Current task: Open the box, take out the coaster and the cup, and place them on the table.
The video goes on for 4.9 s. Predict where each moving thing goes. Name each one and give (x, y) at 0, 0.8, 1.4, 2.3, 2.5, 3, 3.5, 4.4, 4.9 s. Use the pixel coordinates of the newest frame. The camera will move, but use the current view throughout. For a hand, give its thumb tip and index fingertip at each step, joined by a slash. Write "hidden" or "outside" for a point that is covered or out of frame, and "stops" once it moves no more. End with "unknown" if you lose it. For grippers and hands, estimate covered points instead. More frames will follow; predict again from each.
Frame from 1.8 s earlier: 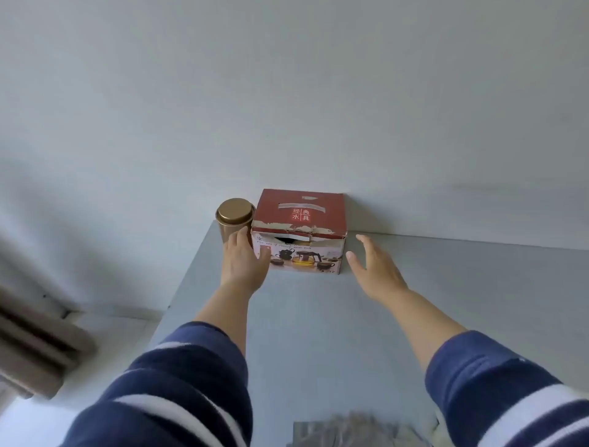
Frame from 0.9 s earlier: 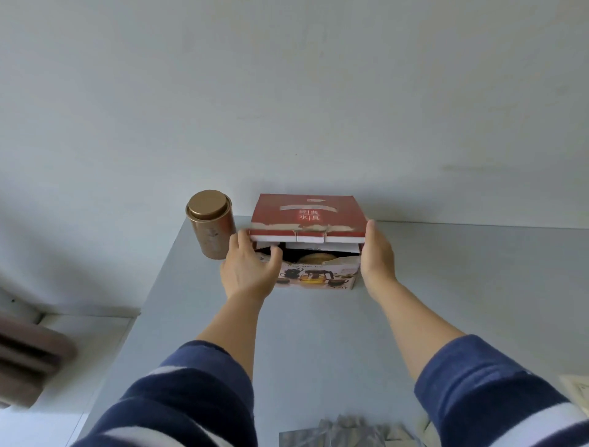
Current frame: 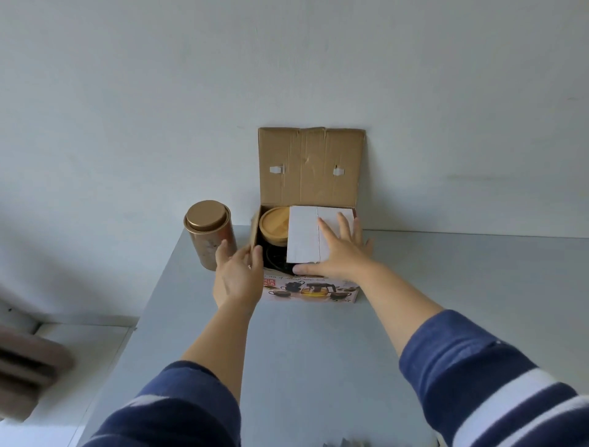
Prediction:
striped round bamboo coaster: (275, 224) (275, 224) (283, 229) (281, 228) (280, 228) (279, 233) (264, 236) (446, 256) (458, 250)
round bamboo coaster: hidden (281, 245) (286, 245) (286, 243) (285, 242) (283, 247) (269, 248) (439, 267) (447, 261)
round bamboo coaster: hidden (317, 279) (310, 280) hidden hidden hidden (321, 274) (535, 268) (527, 248)
round bamboo coaster: hidden hidden hidden hidden hidden hidden hidden (518, 272) (502, 257)
left hand: (255, 247)/(248, 243) (245, 265)/(257, 272) (270, 251)/(272, 227) (268, 232)/(249, 233) (272, 234)/(272, 240) (269, 236)/(266, 242) (253, 239)/(252, 247) (432, 262)/(423, 265) (437, 254)/(438, 261)
right hand: (294, 269)/(320, 217) (365, 281)/(375, 287) (325, 276)/(318, 275) (319, 280)/(308, 282) (320, 281)/(310, 289) (328, 279)/(316, 285) (331, 263)/(316, 251) (535, 278)/(528, 266) (514, 279)/(510, 263)

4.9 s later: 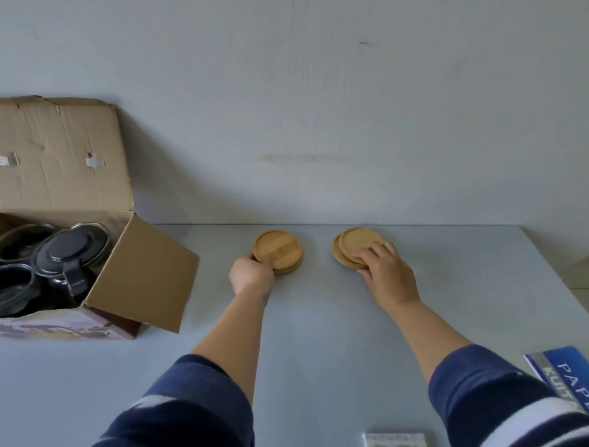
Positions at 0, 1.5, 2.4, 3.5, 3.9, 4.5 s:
striped round bamboo coaster: (278, 250) (301, 311) stops
round bamboo coaster: (281, 262) (296, 245) stops
round bamboo coaster: (361, 244) (374, 306) (371, 303) stops
glass cup with black handle: (14, 288) (14, 288) (3, 288) outside (156, 209) (297, 232)
glass cup with black handle: (26, 242) (26, 242) (26, 242) (0, 176) (240, 180) (367, 234)
left hand: (266, 254)/(269, 263) (322, 330)/(268, 294) (3, 304)/outside outside (166, 222)/(129, 188) (308, 242)/(281, 215)
right hand: (362, 280)/(357, 260) (353, 328)/(401, 286) (6, 265)/(48, 226) outside/(35, 184) (212, 181)/(265, 172) (349, 234)/(382, 228)

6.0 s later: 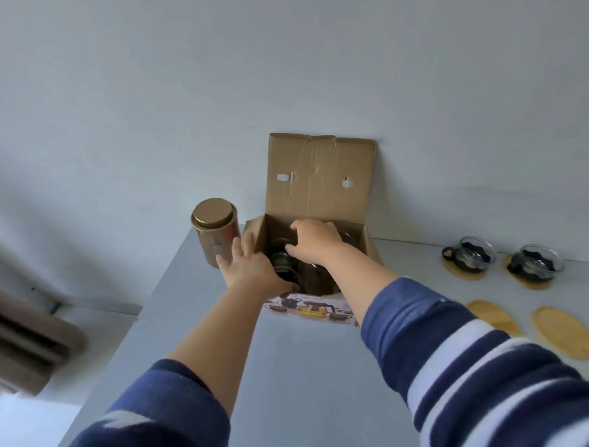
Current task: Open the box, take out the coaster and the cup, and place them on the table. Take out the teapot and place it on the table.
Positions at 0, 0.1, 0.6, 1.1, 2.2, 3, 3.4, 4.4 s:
glass cup with black handle: (286, 275) (286, 275) (286, 273) (286, 272) (501, 286) (519, 320) (504, 323) (504, 323)
glass cup with black handle: (280, 251) (280, 251) (276, 247) (292, 217) (564, 306) (571, 324) (576, 328) (576, 328)
glass teapot with black lid: (332, 254) (332, 254) (332, 254) (332, 254) (332, 254) (332, 254) (332, 254) (317, 254)
left hand: (294, 283)/(262, 258) (294, 288)/(261, 260) (268, 280)/(258, 264) (297, 279)/(262, 254) (518, 307)/(475, 272) (524, 339)/(477, 283) (405, 258)/(393, 235) (303, 287)/(252, 234)
right hand: (285, 244)/(293, 231) (279, 250)/(296, 244) (283, 249)/(290, 250) (277, 225)/(310, 200) (546, 306)/(582, 297) (558, 319)/outside (472, 285)/(489, 259) (333, 264)/(351, 252)

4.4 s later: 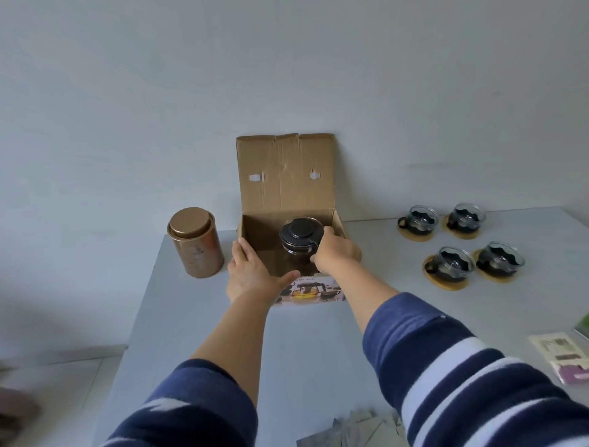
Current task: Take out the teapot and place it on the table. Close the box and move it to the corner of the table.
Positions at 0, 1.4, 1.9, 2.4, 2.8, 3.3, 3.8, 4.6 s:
red cardboard tea set box: (290, 249) (290, 249) (290, 249) (295, 262) (291, 276) (290, 276) (290, 271) (292, 243)
glass teapot with black lid: (303, 241) (400, 233) stops
left hand: (297, 272)/(239, 234) (302, 269)/(245, 235) (263, 251)/(222, 244) (239, 290)/(222, 269) (242, 289)/(231, 266) (250, 283)/(232, 263) (246, 287)/(232, 262) (272, 257)/(260, 233)
right hand: (318, 248)/(330, 234) (409, 240)/(422, 232) (385, 269)/(400, 270) (372, 289)/(376, 288) (385, 278)/(379, 271) (322, 284)/(318, 267) (319, 201)/(337, 195) (337, 232)/(331, 219)

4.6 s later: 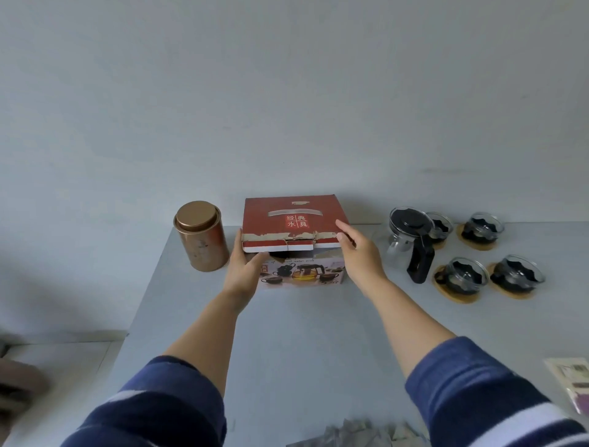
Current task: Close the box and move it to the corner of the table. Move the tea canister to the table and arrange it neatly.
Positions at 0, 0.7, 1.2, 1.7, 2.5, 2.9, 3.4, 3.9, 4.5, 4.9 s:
red cardboard tea set box: (294, 241) (294, 232) stops
gold tea canister: (202, 236) (202, 236) (202, 236) (202, 230) (256, 225) (471, 220) (575, 213) (540, 221) (535, 216) (535, 216)
left hand: (273, 254)/(263, 229) (253, 233)/(250, 224) (240, 299)/(227, 283) (227, 333)/(215, 306) (256, 320)/(243, 298) (429, 331)/(401, 301) (493, 331)/(433, 298) (501, 328)/(432, 298) (489, 330)/(434, 297) (439, 370)/(408, 333)
right hand: (341, 233)/(336, 219) (338, 230)/(331, 217) (274, 240)/(265, 219) (177, 255)/(226, 224) (234, 252)/(272, 211) (456, 245)/(485, 209) (558, 223)/(585, 206) (533, 237)/(558, 214) (551, 246)/(578, 225) (546, 326)/(544, 291)

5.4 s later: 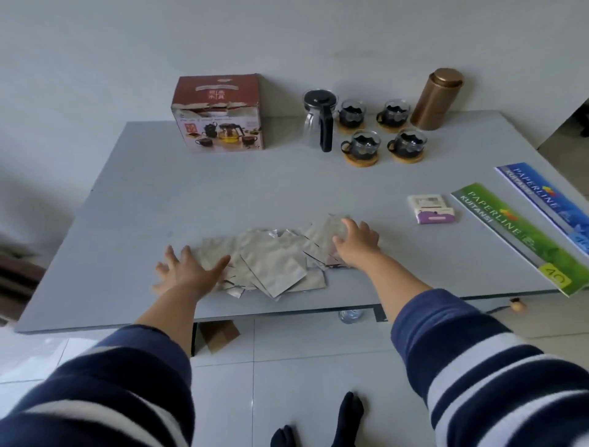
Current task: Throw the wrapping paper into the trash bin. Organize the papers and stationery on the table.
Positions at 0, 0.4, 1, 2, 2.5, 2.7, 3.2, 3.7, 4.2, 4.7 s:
bunch of silver foil wrappers: (274, 260) (280, 263) (288, 281) outside outside outside outside hidden hidden hidden
small white and purple packet: (431, 209) (431, 209) (431, 209) (431, 209) (431, 209) (431, 209) (431, 209) (431, 209) (442, 190) (479, 149)
green Paperline receipt book: (522, 235) (522, 235) (522, 235) (522, 235) (522, 235) (522, 235) (522, 235) (522, 235) (499, 228) (510, 200)
left hand: (229, 256)/(188, 249) (266, 261)/(217, 240) (276, 280)/(270, 274) outside outside outside outside (472, 206)/(452, 184) (465, 190)/(411, 196) (491, 144)/(454, 150)
right hand: (336, 237)/(344, 220) (293, 260)/(319, 235) (291, 278)/(321, 251) outside outside outside outside (521, 226)/(525, 213) (483, 224)/(510, 197) (499, 167)/(499, 158)

